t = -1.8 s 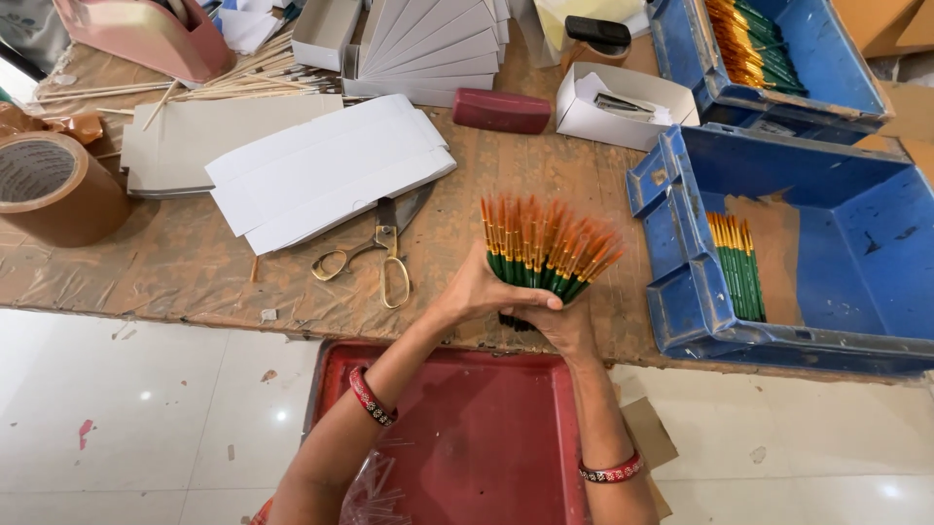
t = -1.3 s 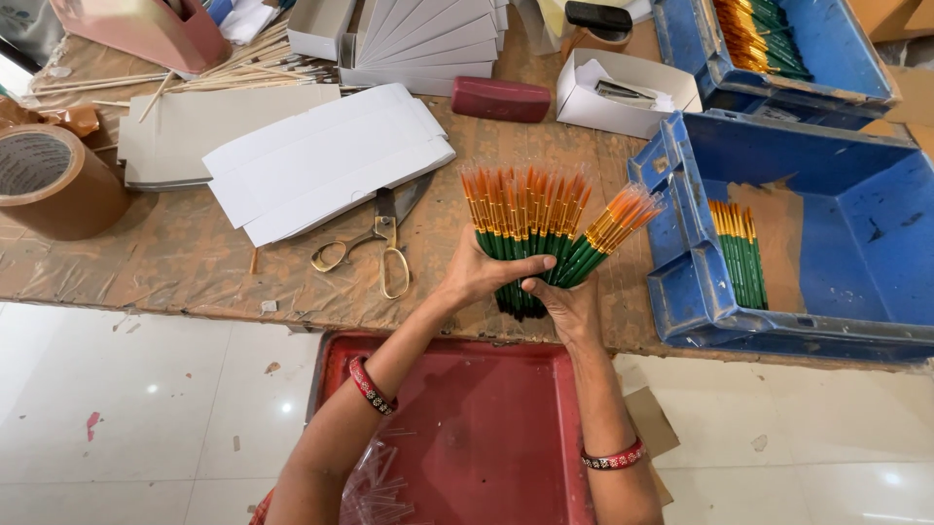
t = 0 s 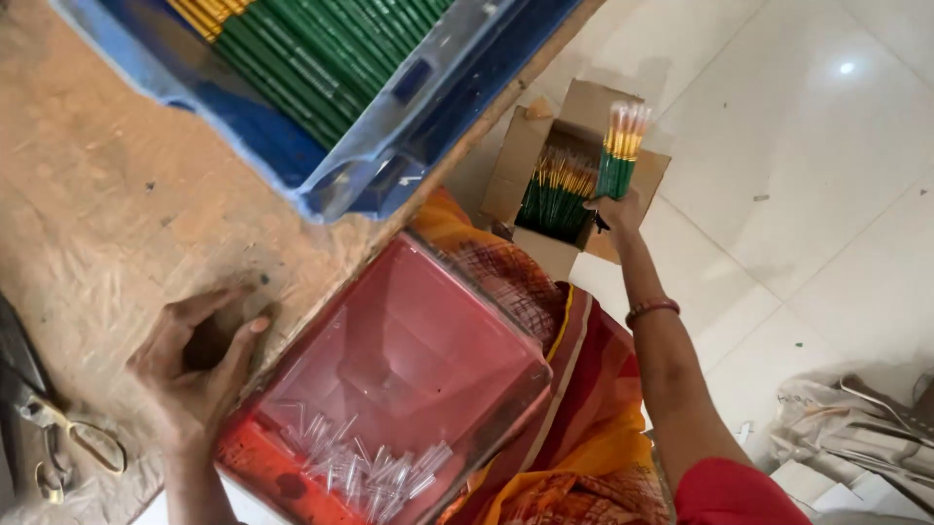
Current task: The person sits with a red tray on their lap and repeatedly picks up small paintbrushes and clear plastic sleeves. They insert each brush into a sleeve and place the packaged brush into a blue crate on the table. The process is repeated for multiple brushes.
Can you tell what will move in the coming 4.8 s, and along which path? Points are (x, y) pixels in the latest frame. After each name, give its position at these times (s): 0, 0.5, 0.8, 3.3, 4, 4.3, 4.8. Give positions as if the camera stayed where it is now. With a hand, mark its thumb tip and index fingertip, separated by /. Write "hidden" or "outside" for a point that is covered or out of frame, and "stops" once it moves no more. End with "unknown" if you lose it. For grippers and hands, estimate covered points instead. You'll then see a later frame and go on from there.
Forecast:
bundle of sleeved green paintbrushes: (617, 163) (550, 212) (543, 211) (543, 211) hidden hidden hidden
bundle of green paintbrushes with orange tips: (328, 44) (328, 44) (328, 44) outside outside outside (257, 454)
left hand: (260, 318)/(228, 299) (237, 329)/(206, 309) (250, 311)/(218, 297) outside outside outside outside/(242, 476)
right hand: (587, 200)/(599, 194) (528, 240)/(570, 236) (519, 247)/(547, 234) outside outside outside (312, 498)/(308, 472)

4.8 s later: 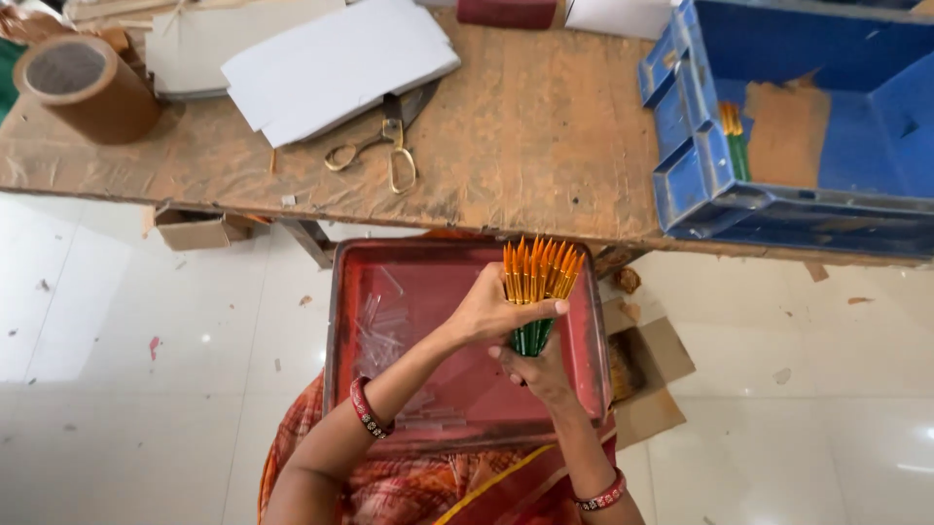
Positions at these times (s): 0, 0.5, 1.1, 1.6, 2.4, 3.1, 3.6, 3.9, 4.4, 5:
bundle of green paintbrushes with orange tips: (536, 296) (527, 342) (561, 315) (539, 338) (545, 335) (518, 340) (520, 342) (527, 346) (561, 343) (567, 364)
red plastic tray: (464, 344) (464, 344) (467, 325) (471, 345) (463, 350) stops
left hand: (564, 311)/(559, 294) (537, 331)/(538, 325) (511, 414)/(528, 390) (519, 441)/(528, 433) (494, 326)/(506, 337) (541, 337)/(536, 327) (536, 338)/(534, 333) (532, 346)/(544, 328) (421, 305)/(426, 285) (368, 304)/(368, 305)
right hand: (493, 349)/(505, 335) (482, 386)/(496, 380) (513, 346)/(524, 343) (496, 367)/(508, 359) (501, 360)/(511, 355) (480, 381)/(494, 361) (480, 376)/(492, 358) (482, 379)/(496, 364) (512, 357)/(518, 359) (521, 369)/(523, 359)

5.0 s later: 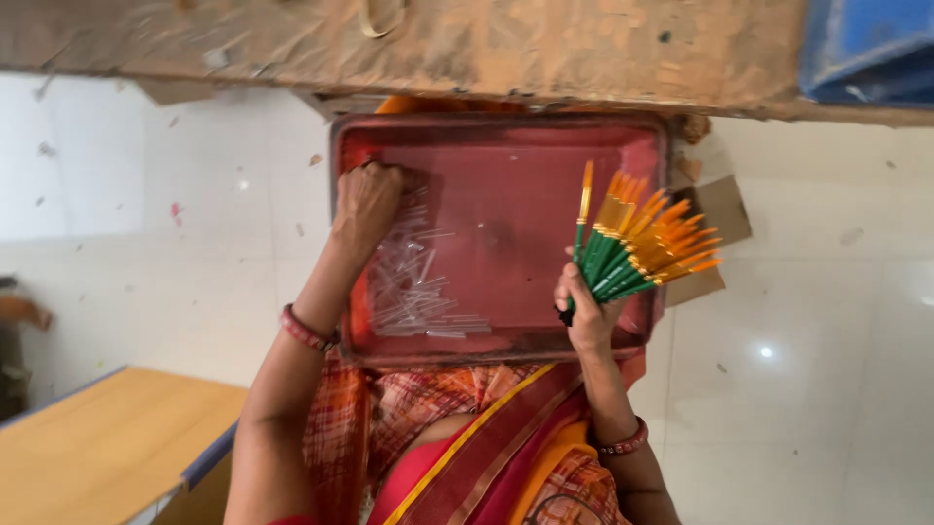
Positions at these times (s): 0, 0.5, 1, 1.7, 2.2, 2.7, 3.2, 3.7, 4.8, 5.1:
bundle of green paintbrushes with orange tips: (628, 251) (608, 261) (610, 285) (640, 257) (620, 288) (597, 248) (631, 254) (623, 253) (566, 270) (635, 260)
small bunch of clear plastic sleeves: hidden hidden (501, 162) (523, 206) (518, 178) hidden hidden hidden hidden hidden
left hand: (385, 185)/(386, 185) (518, 202)/(525, 176) (497, 171)/(523, 170) (531, 222)/(527, 208) (514, 187)/(539, 184) (454, 192)/(447, 184) (408, 208)/(406, 208) (411, 206)/(413, 206) (530, 209)/(534, 201) (544, 219)/(534, 208)
right hand: (571, 266)/(574, 253) (552, 281)/(550, 269) (548, 298)/(554, 285) (594, 260)/(602, 267) (562, 297)/(572, 285) (583, 256)/(605, 273) (579, 260)/(584, 264) (566, 268)/(572, 263) (557, 268)/(570, 271) (584, 262)/(596, 256)

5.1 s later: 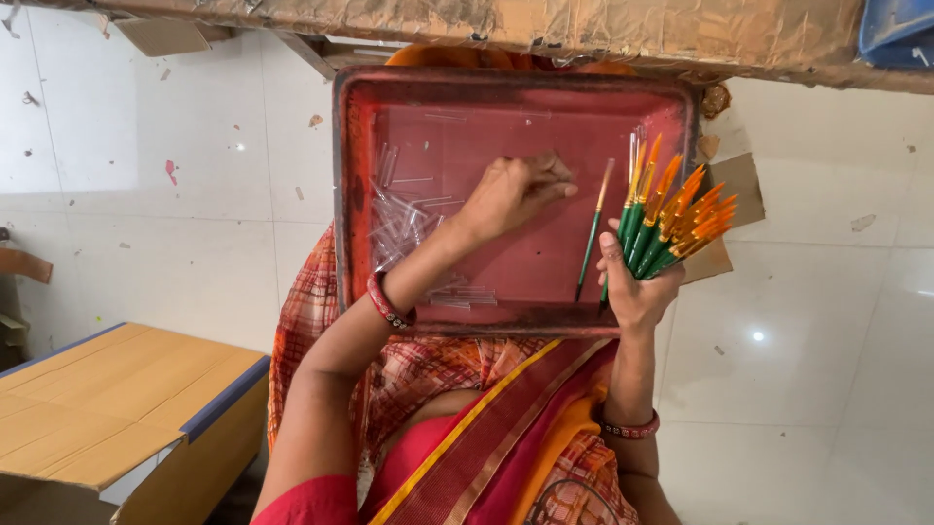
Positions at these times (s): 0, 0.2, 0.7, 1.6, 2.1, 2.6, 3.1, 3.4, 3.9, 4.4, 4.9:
bundle of green paintbrushes with orange tips: (660, 233) (652, 254) (629, 243) (656, 221) (627, 247) (608, 235) (651, 249) (637, 252) (606, 216) (642, 221) (627, 232)
small bunch of clear plastic sleeves: (555, 175) (570, 150) (565, 177) hidden hidden hidden hidden hidden hidden hidden hidden
small bunch of clear plastic sleeves: hidden hidden hidden hidden (529, 133) (564, 175) (564, 142) (545, 133) hidden hidden hidden
left hand: (565, 185)/(555, 174) (571, 151)/(588, 145) (573, 185)/(582, 179) (429, 125)/(429, 130) (525, 137)/(547, 127) (573, 188)/(572, 175) (560, 147)/(585, 143) (544, 141)/(565, 145) (485, 150)/(464, 144) (446, 171)/(448, 169) (518, 183)/(514, 169)
right hand: (605, 233)/(617, 228) (590, 253)/(601, 238) (584, 237)/(601, 233) (611, 229)/(615, 219) (560, 254)/(568, 249) (592, 236)/(602, 246) (589, 255)/(601, 245) (574, 260)/(588, 243) (601, 222)/(617, 213) (594, 225)/(589, 231) (576, 238)/(575, 233)

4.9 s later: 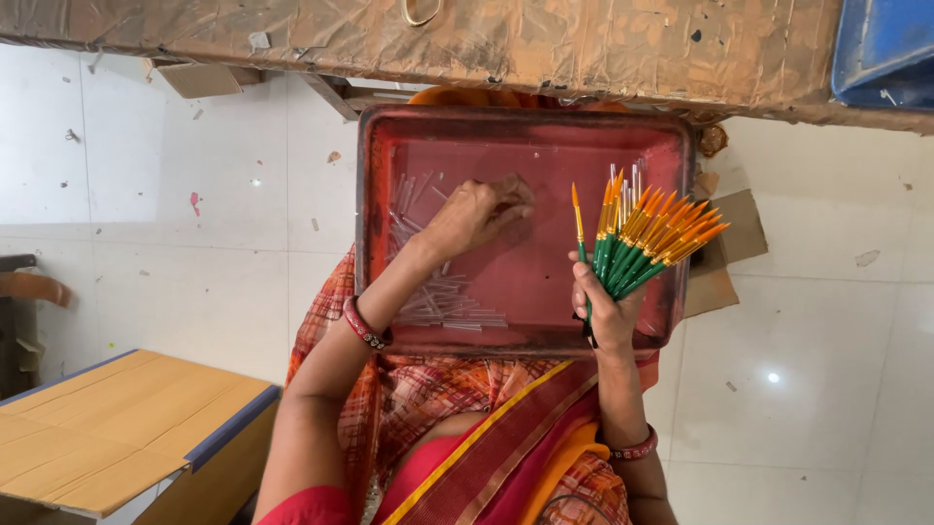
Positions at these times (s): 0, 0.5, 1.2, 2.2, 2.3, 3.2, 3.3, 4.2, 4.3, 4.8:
bundle of green paintbrushes with orange tips: (632, 255) (634, 274) (668, 264) (626, 236) (630, 236) (635, 253) (627, 254) (594, 246) (618, 239) (627, 269)
small bunch of clear plastic sleeves: (518, 197) (552, 176) (577, 191) hidden hidden hidden hidden hidden hidden hidden
small bunch of clear plastic sleeves: hidden hidden hidden hidden hidden (478, 204) (507, 200) (465, 194) (442, 213) (528, 171)
left hand: (527, 208)/(523, 196) (550, 179)/(566, 173) (581, 187)/(597, 186) (436, 197)/(426, 190) (432, 217)/(419, 217) (482, 184)/(477, 178) (502, 183)/(506, 184) (474, 193)/(474, 177) (438, 193)/(442, 165) (520, 166)/(543, 163)
right hand: (583, 261)/(582, 256) (572, 280)/(582, 269) (615, 265)/(620, 255) (595, 242)/(617, 245) (597, 240)/(618, 243) (584, 258)/(581, 253) (575, 263)/(574, 258) (576, 254)/(587, 271) (608, 250)/(619, 261) (566, 279)/(565, 273)

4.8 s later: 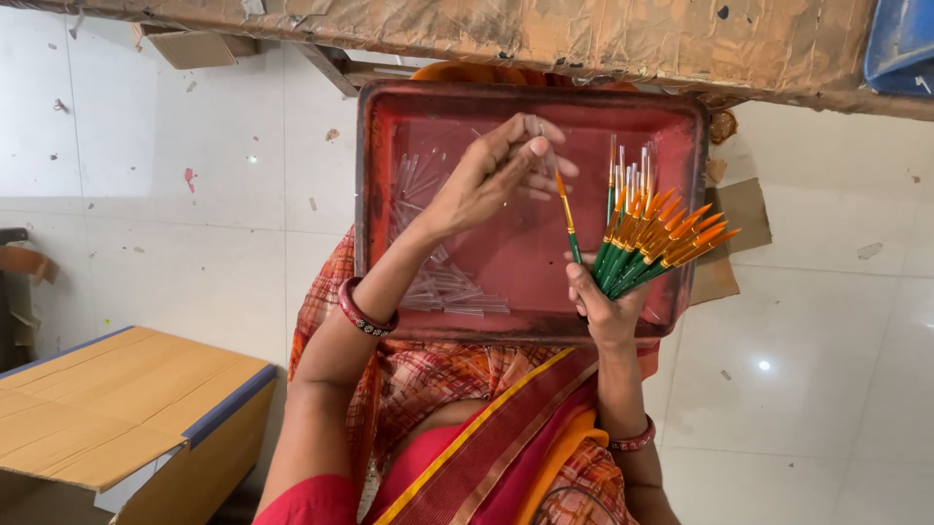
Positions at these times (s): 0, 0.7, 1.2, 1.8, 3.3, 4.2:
bundle of green paintbrushes with orange tips: (639, 255) (649, 226) (666, 226) (654, 246) (654, 221) (656, 220)
small bunch of clear plastic sleeves: hidden hidden (536, 143) (575, 176) hidden hidden
left hand: (535, 143)/(558, 142) (515, 130)/(508, 110) (517, 157)/(519, 149) (575, 184)/(585, 191) (492, 140)/(493, 143) (452, 161)/(454, 159)
right hand: (576, 264)/(575, 257) (618, 235)/(623, 231) (619, 241)/(614, 229) (584, 258)/(591, 245) (612, 232)/(608, 229) (609, 232)/(598, 231)

